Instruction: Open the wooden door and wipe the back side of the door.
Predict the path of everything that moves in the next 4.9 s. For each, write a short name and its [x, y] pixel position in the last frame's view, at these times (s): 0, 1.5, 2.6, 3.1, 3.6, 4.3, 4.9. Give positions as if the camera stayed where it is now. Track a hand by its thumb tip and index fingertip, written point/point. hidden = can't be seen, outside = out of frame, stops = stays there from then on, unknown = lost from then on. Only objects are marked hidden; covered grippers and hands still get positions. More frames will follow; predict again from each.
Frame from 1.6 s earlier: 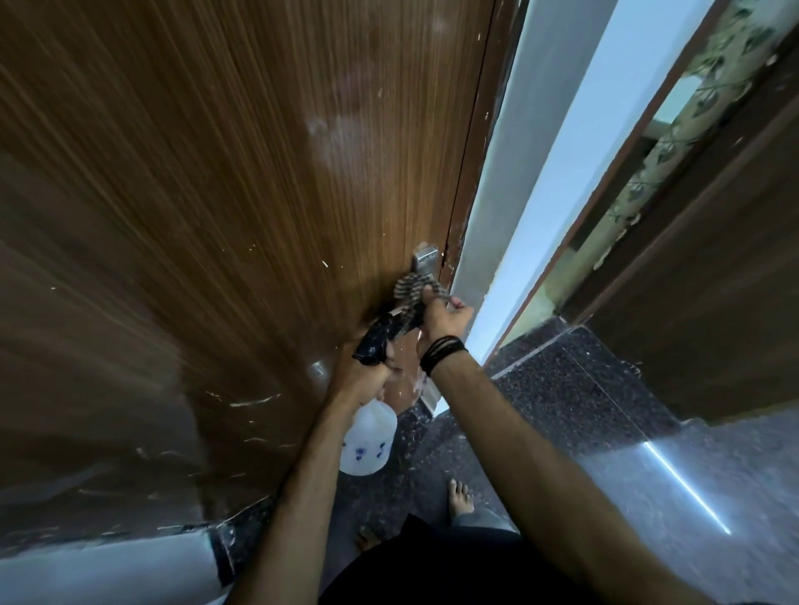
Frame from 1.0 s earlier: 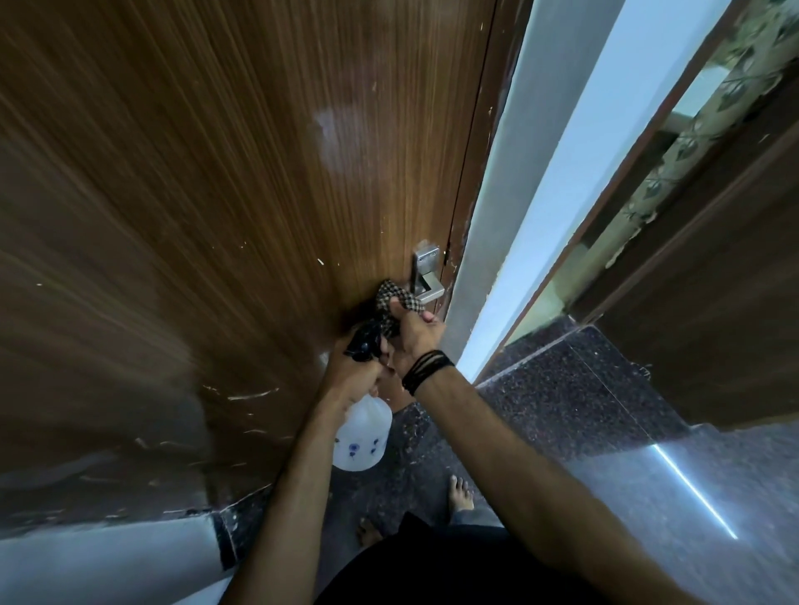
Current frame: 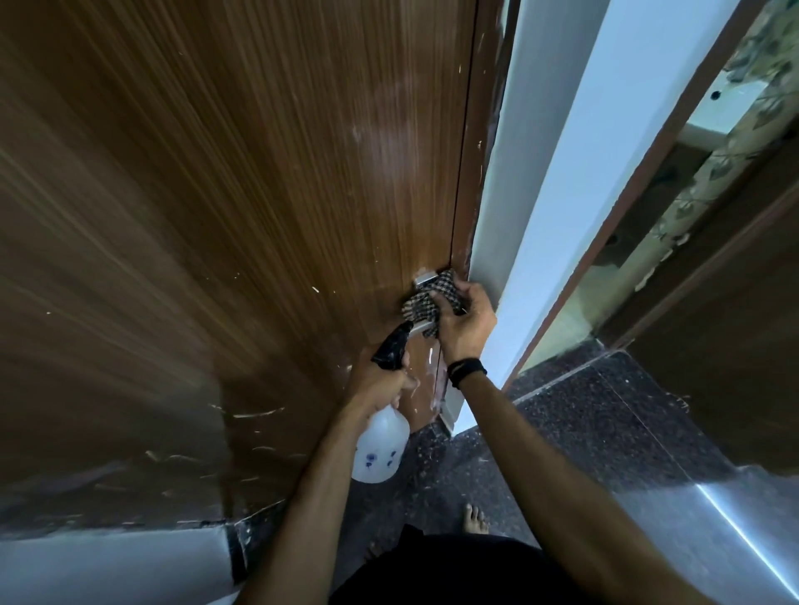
white spray bottle with black nozzle: [381, 430] [378, 430] [404, 439] [379, 464] [282, 523] [174, 588] [182, 584]
checkered cloth: [433, 298] [436, 300] [450, 321] [373, 365] [276, 389] [194, 417] [162, 425]
left hand: [413, 385]/[407, 365] [407, 381]/[404, 366] [435, 392]/[434, 378] [394, 409]/[381, 397] [281, 466]/[268, 451] [194, 520]/[188, 502] [189, 517]/[183, 503]
right hand: [435, 294]/[451, 287] [443, 309]/[449, 296] [458, 333]/[460, 326] [384, 368]/[393, 365] [292, 382]/[303, 378] [210, 414]/[220, 414] [183, 420]/[196, 417]

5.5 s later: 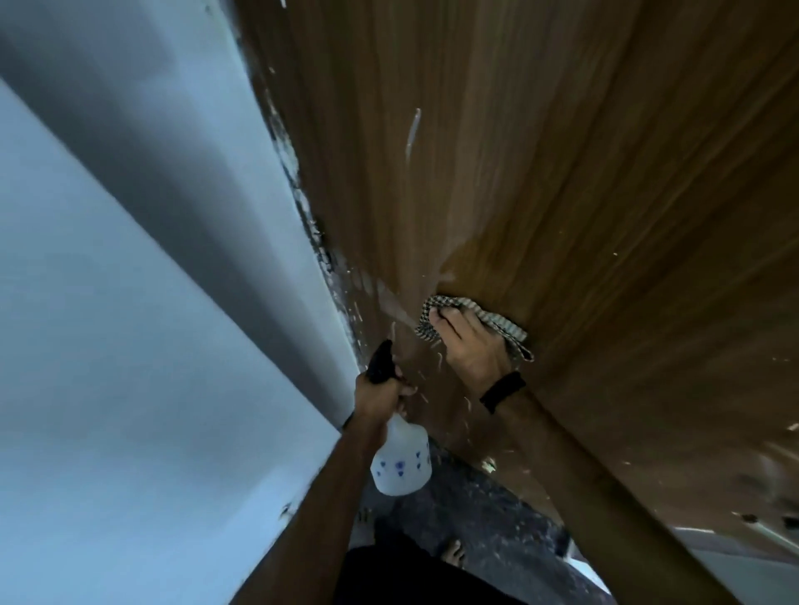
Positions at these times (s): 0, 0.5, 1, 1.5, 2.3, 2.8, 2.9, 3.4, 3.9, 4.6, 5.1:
white spray bottle with black nozzle: [399, 444] [365, 419] [348, 414] [349, 416] [332, 392] [319, 382] [319, 380] [307, 361] [289, 299] [309, 281] [271, 210]
checkered cloth: [472, 322] [432, 294] [447, 317] [413, 310] [380, 270] [367, 269] [355, 248] [355, 248] [335, 180] [377, 141] outside
left hand: [409, 395]/[403, 362] [386, 376]/[381, 360] [379, 375]/[370, 362] [373, 375]/[369, 354] [351, 349]/[341, 335] [335, 340]/[329, 324] [332, 338]/[324, 324] [325, 316]/[317, 301] [307, 245]/[296, 228] [336, 226]/[322, 205] [298, 144]/[280, 120]
right hand: [457, 320]/[439, 308] [406, 301]/[400, 274] [428, 334]/[398, 305] [394, 325]/[370, 309] [348, 284]/[333, 263] [356, 298]/[342, 283] [351, 258]/[331, 243] [355, 264]/[338, 240] [323, 192]/[307, 158] [364, 158]/[341, 117] [290, 25]/outside

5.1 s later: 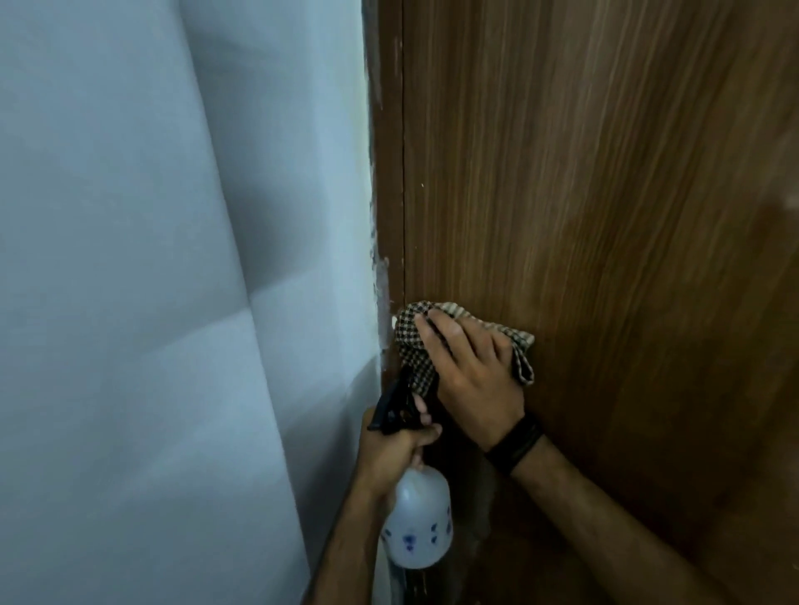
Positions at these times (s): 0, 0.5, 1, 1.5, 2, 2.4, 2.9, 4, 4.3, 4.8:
white spray bottle with black nozzle: [415, 499] [397, 461] outside outside outside outside outside outside outside outside
checkered cloth: [454, 339] [431, 279] [527, 489] outside outside outside outside outside outside outside
left hand: [437, 432]/[427, 415] [420, 391]/[406, 376] [446, 568]/[436, 548] outside outside outside outside outside outside outside
right hand: [445, 352]/[428, 312] [425, 286]/[401, 249] [524, 491]/[497, 457] outside/[603, 577] outside/[617, 594] outside outside outside outside outside

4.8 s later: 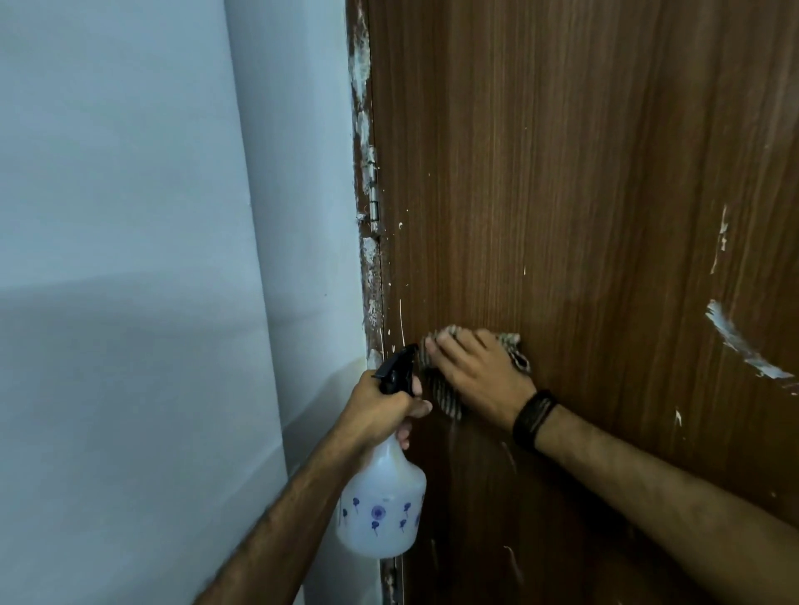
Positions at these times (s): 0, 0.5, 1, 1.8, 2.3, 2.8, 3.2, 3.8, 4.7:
white spray bottle with black nozzle: [383, 480] [367, 465] [360, 466] [341, 441] [345, 480] [382, 536] [416, 559] [437, 579] outside
checkered cloth: [467, 362] [457, 346] [441, 350] [397, 252] [432, 330] [471, 352] [478, 364] [486, 384] [518, 400]
left hand: [426, 405]/[421, 393] [402, 397]/[399, 382] [396, 401]/[392, 387] [373, 373]/[372, 358] [380, 413]/[378, 398] [423, 471]/[420, 456] [452, 491]/[447, 476] [460, 507]/[455, 499] [496, 557]/[493, 540]
right hand: [460, 365]/[442, 334] [452, 356]/[423, 333] [430, 367]/[393, 340] [394, 270]/[379, 262] [437, 358]/[406, 331] [462, 365]/[436, 335] [460, 368]/[441, 343] [467, 394]/[454, 373] [509, 414]/[491, 393]

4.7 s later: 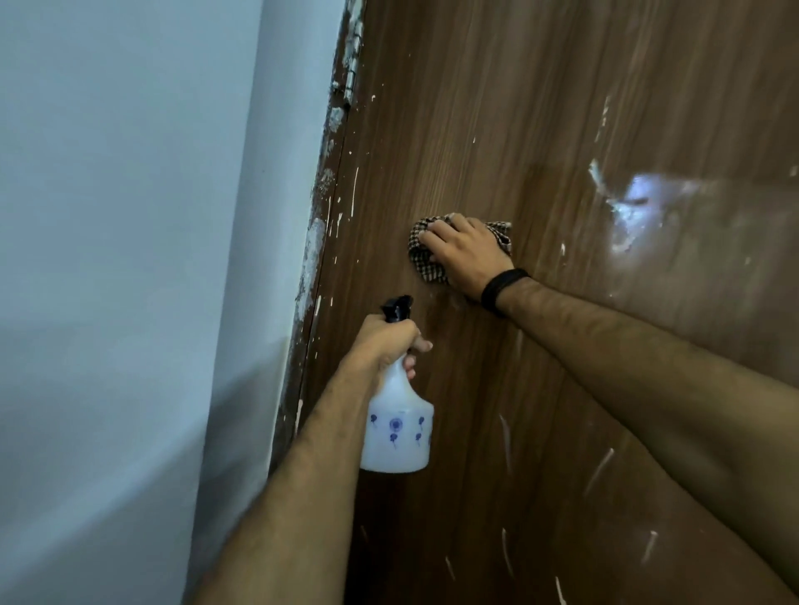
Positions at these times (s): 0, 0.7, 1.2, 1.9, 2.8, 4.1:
white spray bottle with black nozzle: [396, 407] [479, 442] [463, 432] [441, 409] [535, 352] [606, 423]
checkered cloth: [452, 246] [602, 258] [595, 269] [546, 277] [597, 192] [763, 228]
left hand: [423, 349]/[421, 337] [539, 379]/[517, 355] [514, 382]/[503, 364] [490, 363]/[490, 350] [573, 280]/[568, 265] [676, 369]/[678, 354]
right hand: [442, 259]/[431, 239] [611, 254]/[591, 229] [595, 270]/[575, 244] [530, 290]/[518, 250] [582, 198]/[585, 155] [766, 231]/[777, 185]

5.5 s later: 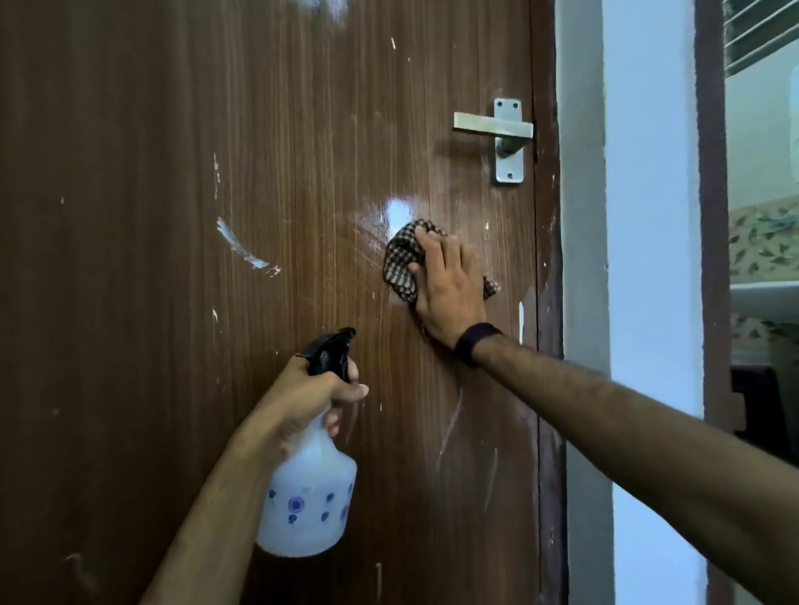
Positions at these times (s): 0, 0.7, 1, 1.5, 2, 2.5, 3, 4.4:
white spray bottle with black nozzle: [310, 474] [200, 506] [239, 516] [316, 525] [342, 521] [342, 508] [348, 500] [294, 451]
checkered cloth: [422, 262] [368, 316] [371, 475] [472, 431] [451, 404] [503, 402] [490, 446] [465, 248]
left hand: [362, 392]/[362, 380] [278, 421]/[274, 405] [312, 435]/[309, 419] [389, 460]/[390, 444] [412, 456]/[412, 442] [411, 451]/[410, 434] [413, 439]/[414, 424] [335, 362]/[329, 351]
right hand: [420, 265]/[425, 233] [363, 322]/[363, 285] [375, 492]/[342, 464] [464, 470]/[469, 405] [441, 417]/[446, 376] [503, 410]/[514, 379] [486, 449]/[499, 421] [463, 243]/[494, 225]

